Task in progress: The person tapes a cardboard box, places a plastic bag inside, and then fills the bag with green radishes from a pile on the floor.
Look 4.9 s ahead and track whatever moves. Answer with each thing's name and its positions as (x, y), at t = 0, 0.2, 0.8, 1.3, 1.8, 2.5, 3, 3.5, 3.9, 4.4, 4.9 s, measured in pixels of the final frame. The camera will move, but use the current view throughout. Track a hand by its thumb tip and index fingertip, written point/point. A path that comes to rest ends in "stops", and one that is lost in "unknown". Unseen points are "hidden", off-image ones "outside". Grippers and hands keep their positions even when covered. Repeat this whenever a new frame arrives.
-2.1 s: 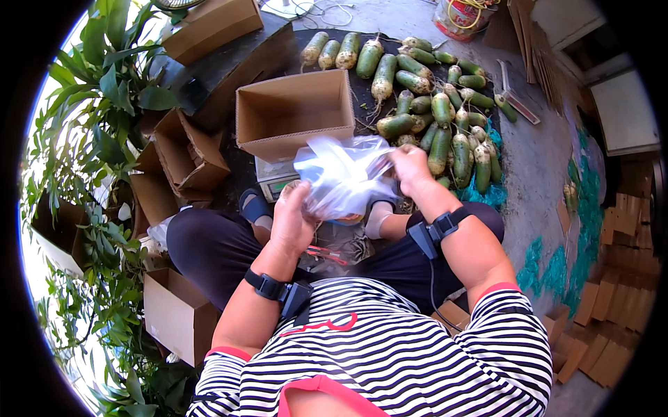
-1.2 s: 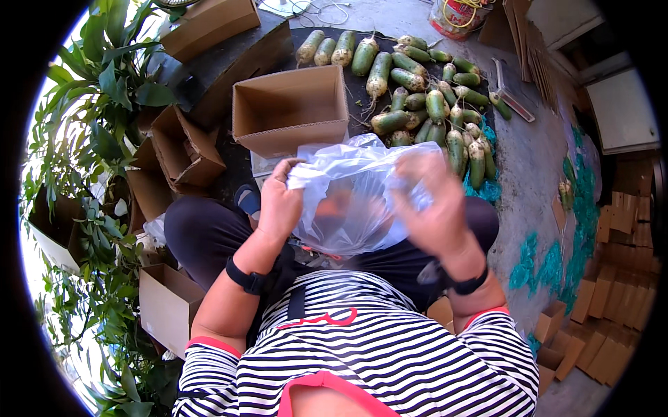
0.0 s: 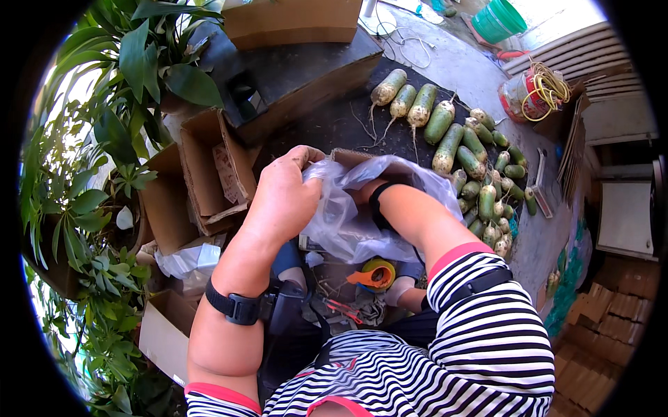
clear plastic bag: (350, 214) (348, 210) (374, 202) (372, 197) (399, 201) (386, 203) (376, 189) (377, 195) (362, 195) (365, 193) (357, 195)
open cardboard box: (365, 182) (365, 182) (365, 182) (374, 203) (399, 206) (389, 213) (380, 195) (377, 197) (358, 194) stops
green radish: (475, 237) (475, 237) (475, 237) (475, 237) (475, 237) (475, 237) (475, 237) (475, 237) (470, 232) (475, 244) (545, 259)
left hand: (311, 178)/(317, 160) (322, 162)/(326, 144) (323, 149)/(319, 150) (303, 160)/(295, 156) (375, 201)/(383, 165) (327, 226)/(310, 221) (312, 187)/(296, 181) (331, 193)/(324, 159) (317, 197)/(314, 159) (317, 194)/(313, 155) (298, 170)/(298, 145)
right hand: (351, 207)/(355, 200) (349, 213)/(353, 207) (457, 191)/(459, 186) (434, 185)/(432, 190) (437, 215)/(438, 190) (425, 249)/(435, 241) (421, 227)/(431, 207) (512, 244)/(511, 241) (457, 237)/(471, 243) (466, 246)/(477, 246) (545, 274)/(547, 242)

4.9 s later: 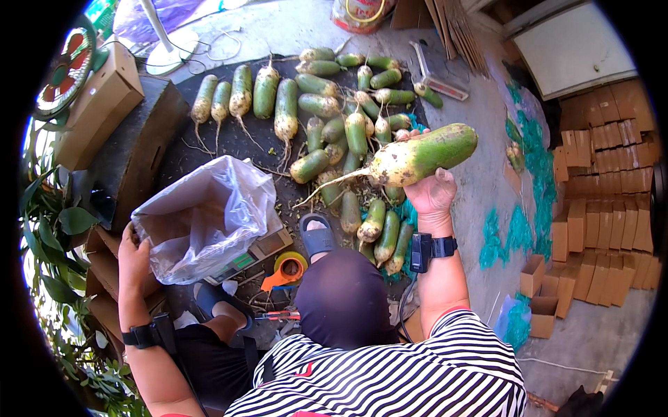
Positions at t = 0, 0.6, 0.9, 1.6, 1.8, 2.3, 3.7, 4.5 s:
clear plastic bag: (206, 221) (212, 213) (213, 214) (206, 247) (203, 245) (217, 204) (175, 228) (175, 235)
open cardboard box: (206, 222) (213, 216) (213, 217) (201, 226) (196, 226) (210, 222) (187, 225) (183, 231)
green radish: (423, 155) (360, 123) (306, 89) (189, 219) (214, 223) (212, 235) hidden hidden
green radish: (417, 176) (417, 176) (417, 176) (417, 176) (417, 176) (417, 176) (419, 173) (455, 167)
left hand: (143, 239)/(136, 219) (152, 233)/(146, 208) (154, 231)/(149, 207) (154, 233)/(148, 211) (155, 234)/(148, 211) (152, 238)/(148, 214) (128, 235)/(126, 227) (126, 240)/(125, 230)
right hand: (441, 174)/(424, 130) (395, 190)/(353, 52) (324, 160)/(293, 29) (201, 235)/(181, 218) (222, 234)/(213, 222) (225, 238)/(222, 230) (414, 196)/(423, 190) (454, 181)/(454, 164)

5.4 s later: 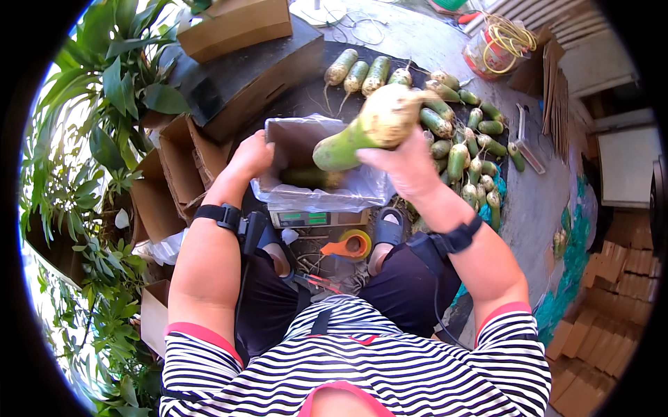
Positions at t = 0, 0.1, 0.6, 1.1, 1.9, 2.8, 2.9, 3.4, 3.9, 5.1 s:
clear plastic bag: (316, 177) (317, 187) (324, 187) (328, 191) (329, 185) (319, 189) (318, 189) (337, 172) (300, 162) (272, 172)
open cardboard box: (318, 165) (322, 166) (327, 167) (330, 168) (331, 165) (329, 165) (326, 166) (332, 171) (300, 161) (290, 170)
green radish: (367, 128) (330, 138) (314, 167) (317, 172) (325, 160) (305, 161) (304, 161) (323, 157) (323, 157) hidden
green radish: (498, 211) (498, 211) (498, 211) (498, 211) (498, 211) (498, 211) (498, 211) (498, 211) (498, 211) (478, 208)
left hand: (271, 142)/(271, 137) (274, 143)/(274, 139) (275, 148)/(275, 142) (278, 147)/(277, 140) (280, 147)/(276, 140) (282, 150)/(277, 143) (282, 149)/(277, 141) (276, 144)/(270, 140) (245, 138)/(243, 134) (228, 144)/(214, 140)
right hand: (364, 155)/(375, 110) (326, 156)/(341, 115) (334, 178)/(331, 160) (341, 155)/(343, 149) (364, 164)/(367, 158) (317, 158)/(316, 157) (321, 162)/(322, 161) (432, 159)/(426, 154) (402, 282)/(401, 283) (474, 242)/(472, 239)

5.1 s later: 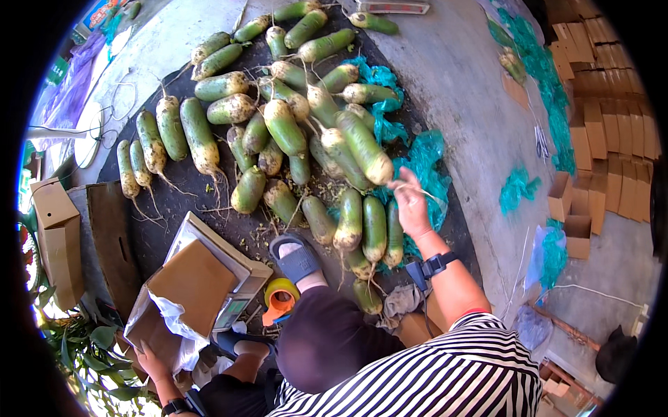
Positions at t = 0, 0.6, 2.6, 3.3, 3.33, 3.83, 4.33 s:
clear plastic bag: (172, 328) (171, 322) (174, 313) stops
green radish: (364, 147) (382, 147) (181, 290) stops
left hand: (141, 340)/(137, 338) (145, 338)/(141, 331) (127, 339)/(121, 327) (132, 353)/(130, 345) (132, 352)/(130, 344) (137, 349)/(131, 340) (136, 346)/(127, 336)
right hand: (395, 187)/(390, 185) (373, 157)/(378, 158) (135, 340)/(120, 318) (262, 113)/(257, 130) (270, 108)/(265, 125) (370, 85)/(364, 97) (380, 87)/(374, 102)

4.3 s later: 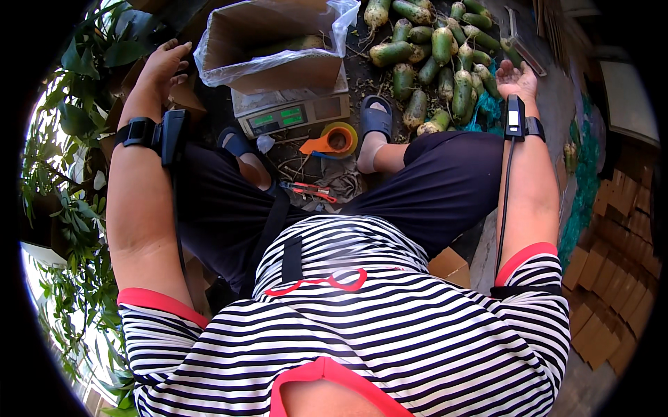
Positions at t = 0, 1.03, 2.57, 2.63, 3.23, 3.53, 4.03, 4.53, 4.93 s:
clear plastic bag: (273, 47) (273, 47) (273, 47) (273, 47) (278, 48) (275, 65) (270, 62) (272, 45) (272, 45)
green radish: (441, 149) (441, 149) (438, 165) (444, 170) outside (233, 10) (262, 48) (279, 42) (279, 42)
left hand: (190, 42)/(178, 42) (172, 74)/(164, 72) (179, 72)/(179, 66) (182, 67)/(183, 61) (208, 63)/(210, 44) (210, 64)/(215, 43) (215, 61)/(222, 43) (197, 45)/(194, 37) (191, 61)/(185, 54)
right hand: (519, 61)/(512, 64) (486, 197)/(479, 198) (445, 166)/(439, 165) (451, 177)/(437, 171) unknown

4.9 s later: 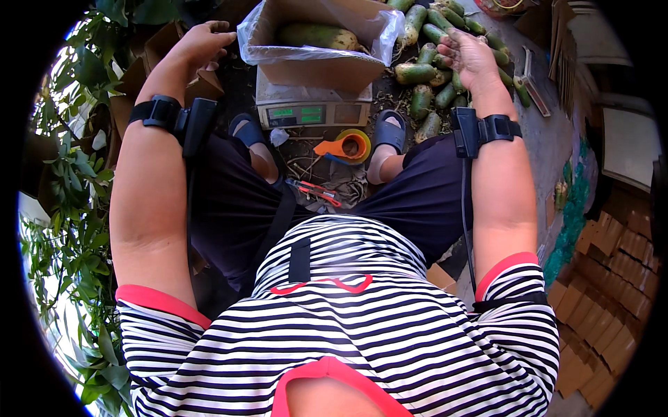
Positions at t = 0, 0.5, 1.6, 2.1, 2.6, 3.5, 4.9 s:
clear plastic bag: (318, 40) (321, 42) (324, 38) (344, 36) (357, 8) (345, 13) (314, 38)
left hand: (235, 34)/(227, 26) (257, 31)/(248, 34) outside outside (369, 13)/(362, 13) (342, 27)/(345, 17) outside/(303, 4)
right hand: (449, 30)/(445, 32) (377, 45)/(385, 54) (412, 19)/(407, 18) (390, 15)/(390, 26) outside outside (331, 20)/(323, 16)

